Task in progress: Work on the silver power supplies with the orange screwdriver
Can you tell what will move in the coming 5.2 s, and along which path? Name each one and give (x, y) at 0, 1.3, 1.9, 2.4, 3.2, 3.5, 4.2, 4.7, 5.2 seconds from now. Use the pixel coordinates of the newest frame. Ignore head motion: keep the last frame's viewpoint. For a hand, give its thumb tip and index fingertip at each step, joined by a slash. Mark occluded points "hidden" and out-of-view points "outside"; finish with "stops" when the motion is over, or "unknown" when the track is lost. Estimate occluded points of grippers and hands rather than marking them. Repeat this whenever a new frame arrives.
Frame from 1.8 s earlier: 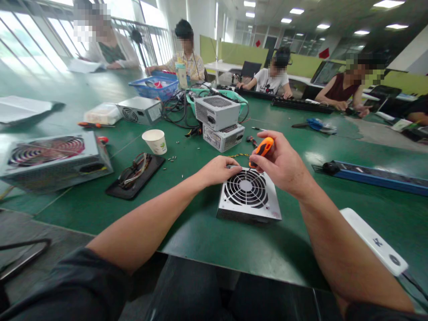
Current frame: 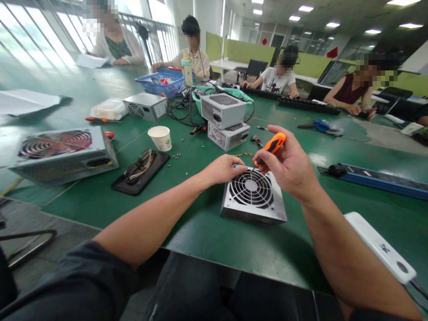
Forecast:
orange and black screwdriver: (270, 149) (282, 151) (285, 150) (287, 149) (283, 162) (276, 171) (290, 169) (284, 173) (283, 176)
right hand: (259, 153)/(266, 129) (268, 157)/(277, 147) (268, 158)/(281, 146) (272, 156)/(284, 146) (266, 175)/(271, 160) (262, 184)/(263, 170) (273, 185)/(274, 170) (272, 189)/(270, 175) (271, 192)/(268, 179)

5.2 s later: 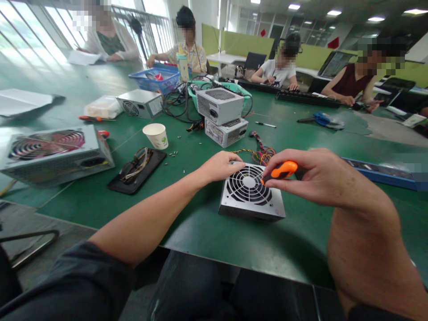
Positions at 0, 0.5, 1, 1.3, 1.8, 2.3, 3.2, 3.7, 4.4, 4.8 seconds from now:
orange and black screwdriver: (280, 172) (286, 165) (293, 149) (309, 166) (305, 181) (294, 178) (294, 136) (287, 148) (314, 125) (260, 123)
left hand: (245, 165)/(243, 168) (245, 164)/(243, 168) (246, 165)/(243, 168) (246, 164)/(242, 168) (246, 165)/(243, 168) (245, 164)/(243, 167) (245, 164)/(244, 168) (244, 161)/(241, 170) (232, 153)/(232, 169) (238, 150)/(239, 156)
right hand: (268, 188)/(264, 175) (272, 182)/(270, 168) (271, 159)/(279, 140) (290, 182)/(296, 168) (294, 200)/(286, 186) (285, 191)/(274, 172) (281, 144)/(286, 128) (277, 157)/(280, 146) (293, 133)/(314, 120) (250, 132)/(258, 110)

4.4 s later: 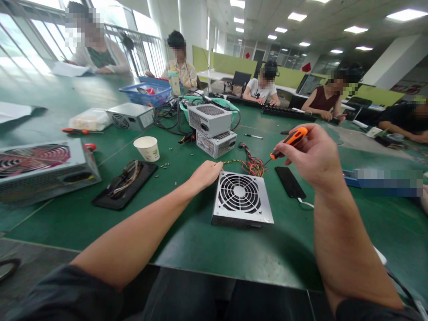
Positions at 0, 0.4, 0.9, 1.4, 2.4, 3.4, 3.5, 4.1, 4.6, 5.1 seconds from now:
orange and black screwdriver: (290, 141) (246, 139) (240, 141) (235, 145) (234, 150) (233, 149) (234, 149) (233, 149) (233, 149) (253, 138)
left hand: (223, 164)/(223, 179) (228, 162)/(230, 167) (228, 168)/(230, 163) (228, 169)/(229, 166) (227, 171)/(228, 169) (227, 171)/(227, 170) (227, 171)/(227, 170) (228, 171)/(227, 169) (227, 171)/(227, 170) (230, 169)/(233, 163)
right hand: (274, 148)/(290, 136) (237, 147)/(244, 128) (231, 149)/(237, 132) (228, 153)/(230, 136) (228, 158)/(231, 144) (227, 159)/(229, 143) (227, 159)/(229, 143) (228, 159)/(228, 144) (228, 158)/(229, 143) (244, 148)/(248, 129)

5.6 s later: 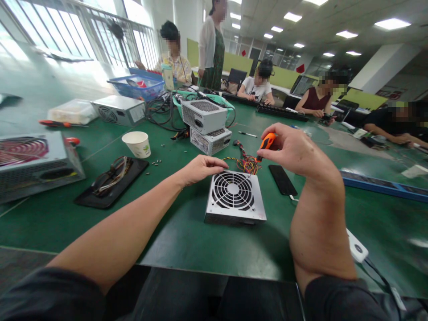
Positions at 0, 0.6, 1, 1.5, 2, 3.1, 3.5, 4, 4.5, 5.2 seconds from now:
orange and black screwdriver: (266, 144) (261, 151) (261, 151) (262, 151) (264, 153) (273, 149) (294, 169) (276, 179) (265, 196) (282, 183)
right hand: (258, 154)/(262, 141) (253, 160)/(255, 152) (254, 160)/(254, 152) (256, 159)/(256, 151) (257, 161)/(257, 156) (267, 158)/(264, 146) (285, 185)/(284, 168) (269, 194)/(264, 179) (262, 205)/(262, 200) (277, 193)/(273, 187)

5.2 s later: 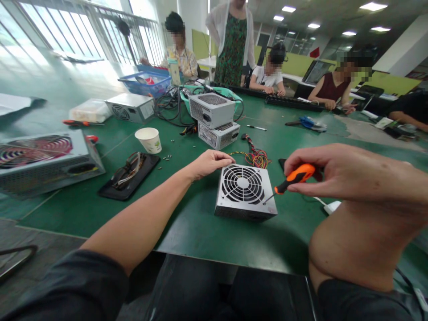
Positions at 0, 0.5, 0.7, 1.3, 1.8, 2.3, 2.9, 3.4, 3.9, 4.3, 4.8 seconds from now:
orange and black screwdriver: (296, 177) (260, 125) (252, 128) (239, 139) (231, 145) (230, 149) (234, 142) (294, 108) (286, 136) (282, 138) (287, 138)
left hand: (234, 163)/(236, 164) (233, 159)/(234, 157) (233, 160)/(233, 157) (231, 164)/(231, 160) (231, 166)/(232, 160) (230, 164)/(231, 161) (231, 165)/(233, 159) (233, 166)/(234, 164) (232, 167)/(234, 165) (232, 165)/(233, 164) (188, 160)/(185, 158)
right hand: (290, 187)/(286, 181) (248, 130)/(253, 121) (241, 135)/(249, 120) (235, 146)/(232, 126) (232, 150)/(224, 131) (229, 155)/(221, 140) (233, 149)/(229, 130) (281, 113)/(283, 99) (276, 141)/(282, 132) (273, 143)/(277, 134) (274, 145)/(281, 136)

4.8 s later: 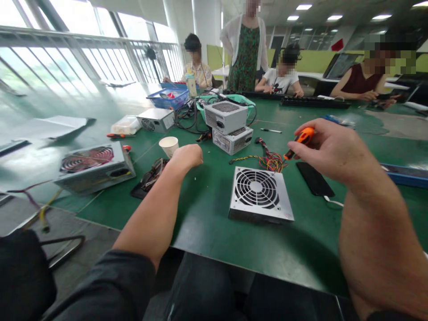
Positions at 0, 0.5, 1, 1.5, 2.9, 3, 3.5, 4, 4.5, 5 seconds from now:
orange and black screwdriver: (301, 140) (304, 138) (297, 143) (301, 137) (307, 156) (305, 158) (310, 163) (303, 165) (303, 167) (305, 172)
small silver screw: (195, 178) (194, 179) (216, 179) (247, 180) hidden hidden hidden (280, 207) (281, 207) hidden
left hand: (203, 164)/(200, 163) (196, 182)/(195, 178) (230, 177)/(234, 175) (247, 182)/(249, 176) (266, 199)/(273, 193) (271, 203)/(277, 199) (280, 207)/(287, 207) (278, 206)/(284, 207) (283, 208)/(285, 209) (275, 202)/(283, 203)
right hand: (287, 147)/(294, 139) (288, 148)/(294, 134) (280, 152)/(286, 136) (283, 150)/(299, 113) (296, 171)/(292, 148) (296, 175)/(290, 153) (306, 176)/(306, 167) (297, 175)/(300, 170) (296, 177)/(300, 172) (295, 183)/(297, 176)

